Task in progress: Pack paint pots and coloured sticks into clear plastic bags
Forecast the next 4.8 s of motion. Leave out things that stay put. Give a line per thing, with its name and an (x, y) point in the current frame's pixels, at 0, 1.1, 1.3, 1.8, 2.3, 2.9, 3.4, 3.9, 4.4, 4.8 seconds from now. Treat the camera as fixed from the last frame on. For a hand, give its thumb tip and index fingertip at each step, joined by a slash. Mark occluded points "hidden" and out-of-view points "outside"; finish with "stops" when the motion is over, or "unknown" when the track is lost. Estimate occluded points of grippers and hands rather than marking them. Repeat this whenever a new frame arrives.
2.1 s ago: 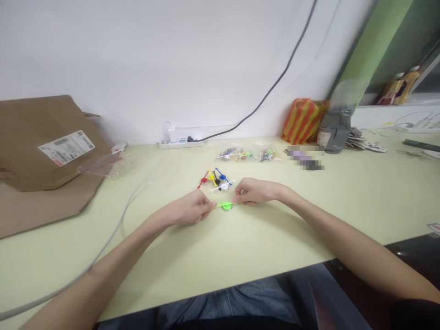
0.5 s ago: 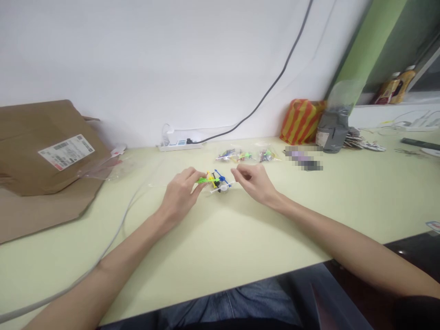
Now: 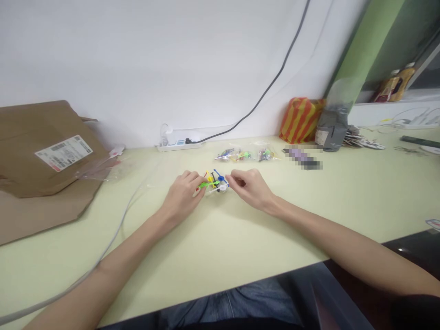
clear plastic bag: hidden hidden hidden (182, 167) (208, 174) (216, 180) (209, 203) (205, 178) (190, 165) (189, 165)
left hand: (204, 187)/(208, 185) (193, 176)/(197, 166) (190, 178)/(194, 167) (174, 180)/(176, 176) (191, 174)/(198, 169) (194, 180)/(209, 170) (216, 198)/(237, 186) (195, 184)/(196, 154) (188, 178)/(180, 154) unknown
right hand: (227, 177)/(240, 188) (237, 171)/(236, 173) (240, 174)/(235, 166) (240, 179)/(233, 168) (230, 179)/(218, 174) (224, 187)/(209, 182) (211, 208)/(201, 209) (226, 188)/(209, 190) (232, 184)/(230, 184) (228, 178)/(229, 179)

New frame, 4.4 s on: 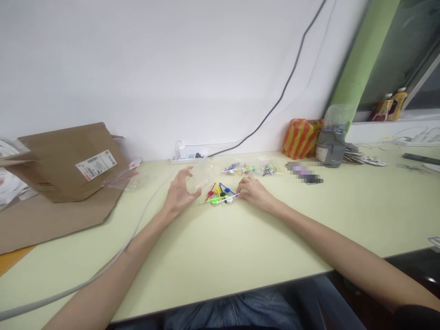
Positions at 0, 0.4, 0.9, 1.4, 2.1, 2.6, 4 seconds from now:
white stick with round paint pot: (230, 199) (230, 196) (230, 180) (221, 183) hidden hidden (214, 199)
blue stick with round paint pot: (227, 191) (227, 191) (227, 191) (227, 191) (227, 189) (225, 169) (207, 201)
yellow stick with round paint pot: (219, 191) (219, 191) (219, 191) (219, 191) (219, 191) (219, 191) (219, 141)
clear plastic bag: (201, 177) (200, 176) (199, 176) (207, 184) (202, 177) (204, 183) (207, 188)
right hand: (238, 196)/(237, 195) (236, 190)/(236, 190) (240, 178)/(239, 178) (234, 181)/(231, 180) (236, 194)/(238, 196) (244, 167)/(240, 170) (223, 122)/(227, 131)

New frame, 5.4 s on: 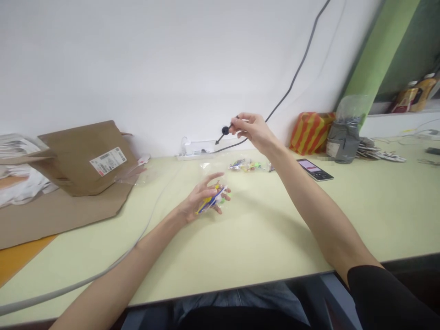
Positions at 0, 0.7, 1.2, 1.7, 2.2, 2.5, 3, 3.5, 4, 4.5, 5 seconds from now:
green stick with round paint pot: (222, 201) (222, 201) (222, 201) (222, 201) (222, 201) (222, 201) (222, 201) (222, 201) (221, 194) (219, 148) (203, 185)
white stick with round paint pot: (217, 197) (216, 190) (216, 195) (220, 204) (223, 198) (223, 197) (224, 203) (215, 192) (208, 186) (214, 193) (220, 200)
blue stick with round paint pot: (212, 201) (212, 195) (213, 198) (213, 205) (216, 201) (216, 202) (214, 207) (207, 196) (204, 191) (208, 199) (209, 201)
yellow stick with round paint pot: (208, 200) (207, 195) (208, 198) (209, 204) (213, 201) (216, 198) (222, 192) (206, 189) (200, 186) (202, 194) (205, 203)
black stick with round paint pot: (225, 130) (207, 175) (209, 178) (219, 185) (220, 183) (224, 181) (219, 167) (201, 186) (196, 179) hidden hidden
red stick with round paint pot: hidden hidden hidden (228, 140) (215, 187) (217, 187) (217, 191) hidden hidden hidden (213, 190)
clear plastic bag: (212, 186) (210, 185) (212, 187) (214, 192) (218, 188) (218, 189) (218, 189) (210, 182) (203, 179) (209, 185) (211, 186)
left hand: (219, 191)/(225, 174) (214, 186)/(216, 168) (217, 189)/(222, 174) (221, 196)/(227, 177) (222, 194)/(226, 175) (222, 194)/(226, 174) (223, 198)/(227, 175) (217, 186)/(217, 172) (212, 182)/(208, 169) (220, 188)/(219, 176) (219, 190)/(221, 175)
right hand: (231, 121)/(234, 128) (225, 183)/(224, 181) (217, 175)/(221, 177) (234, 125)/(239, 131) (212, 164)/(215, 170) (231, 173)/(228, 171) (222, 157)/(223, 159) (218, 148)/(217, 149) (232, 194)/(232, 192) (227, 142)/(226, 146) (207, 163)/(205, 166)

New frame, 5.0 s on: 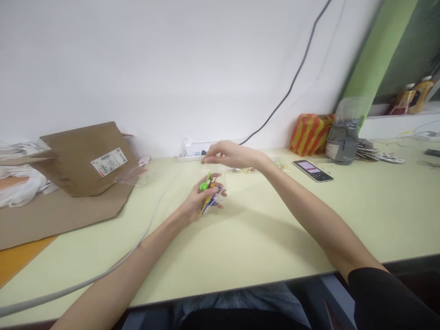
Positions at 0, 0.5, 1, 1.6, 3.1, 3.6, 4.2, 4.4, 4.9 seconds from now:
green stick with round paint pot: (204, 186) (216, 190) (214, 192) (211, 188) (225, 205) (229, 208) (229, 211) (228, 209) (228, 204)
white stick with round paint pot: (220, 201) (226, 209) (226, 208) (223, 204) (237, 222) (241, 228) (242, 230) (240, 228) (240, 222)
blue stick with round paint pot: (209, 202) (228, 206) (220, 212) (217, 209) (232, 226) (235, 232) (237, 236) (235, 233) (235, 227)
yellow stick with round paint pot: (206, 204) (223, 203) (216, 207) (215, 202) (227, 222) (231, 227) (231, 230) (230, 228) (230, 222)
black stick with round paint pot: hidden hidden (212, 201) (212, 196) (224, 215) (229, 219) (229, 222) (228, 220) (228, 214)
red stick with round paint pot: (214, 191) (218, 196) (222, 201) (220, 195) (233, 216) (237, 220) (237, 225) (236, 221) (236, 217)
clear plastic bag: (212, 187) (224, 193) (220, 199) (217, 196) (231, 217) (235, 221) (236, 225) (234, 222) (234, 217)
left hand: (219, 191)/(221, 176) (223, 194)/(229, 178) (217, 181)/(221, 177) (206, 175)/(209, 170) (222, 188)/(213, 195) (230, 194)/(223, 179) (233, 199)/(232, 203) (231, 197)/(231, 202) (228, 193)/(227, 198)
right hand: (208, 164)/(205, 168) (222, 162)/(217, 154) (236, 220)/(225, 190) (235, 208)/(230, 182) (246, 185)/(243, 194) (232, 194)/(236, 199) (230, 198)/(234, 202) (233, 195)/(236, 199) (237, 191)/(240, 196)

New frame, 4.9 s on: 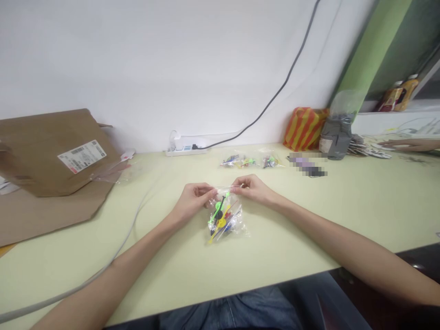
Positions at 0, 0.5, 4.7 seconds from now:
green stick with round paint pot: (219, 205) (219, 187) (199, 165)
white stick with round paint pot: (232, 223) (232, 195) hidden
yellow stick with round paint pot: (221, 223) (225, 197) hidden
black stick with round paint pot: (219, 214) (222, 193) hidden
clear plastic bag: (226, 217) (224, 190) (207, 165)
left hand: (220, 191)/(219, 196) (206, 182)/(206, 179) (198, 195)/(202, 199)
right hand: (229, 190)/(233, 194) (223, 169)/(226, 172) unknown

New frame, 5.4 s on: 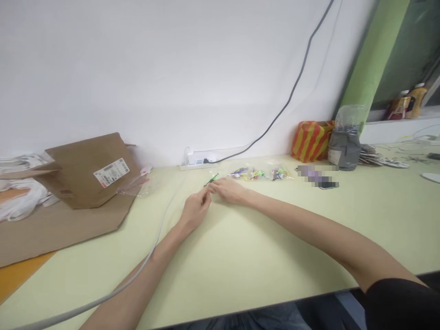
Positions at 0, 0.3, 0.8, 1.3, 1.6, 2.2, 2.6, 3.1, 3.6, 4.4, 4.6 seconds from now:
green stick with round paint pot: (214, 178) (228, 199) (241, 205) (240, 206) (250, 207) (253, 206) stops
blue stick with round paint pot: hidden hidden hidden (245, 198) (257, 193) (250, 190) hidden hidden hidden hidden hidden
yellow stick with round paint pot: hidden (239, 206) (243, 205) (247, 203) (256, 200) (253, 194) hidden hidden hidden hidden hidden
black stick with round paint pot: hidden (233, 203) (240, 203) (248, 203) (253, 203) (252, 201) hidden hidden hidden hidden hidden
red stick with round paint pot: hidden hidden (250, 202) (253, 203) (249, 202) (248, 194) (248, 194) (248, 194) (248, 194) hidden hidden
clear plastic bag: (217, 181) (234, 204) (243, 203) (246, 204) (255, 198) (280, 162) (225, 175) (238, 195) (237, 196) (237, 195) (234, 194)
left hand: (210, 196)/(215, 196) (213, 199)/(222, 198) (218, 207)/(234, 189) (220, 209)/(235, 199) (221, 209)/(227, 191) (225, 206)/(234, 194) (227, 193)/(232, 184) (231, 194)/(231, 190) (225, 192)/(227, 189) (227, 194)/(225, 198) (224, 196)/(219, 192)
right hand: (219, 193)/(210, 190) (246, 205)/(240, 209) (253, 194)/(250, 187) (257, 194)/(253, 185) (266, 178)/(265, 172) (308, 156)/(313, 155) (246, 200)/(241, 203) (249, 202)/(240, 206) (256, 198)/(248, 204) (248, 197)/(245, 200) (248, 197)/(245, 201)

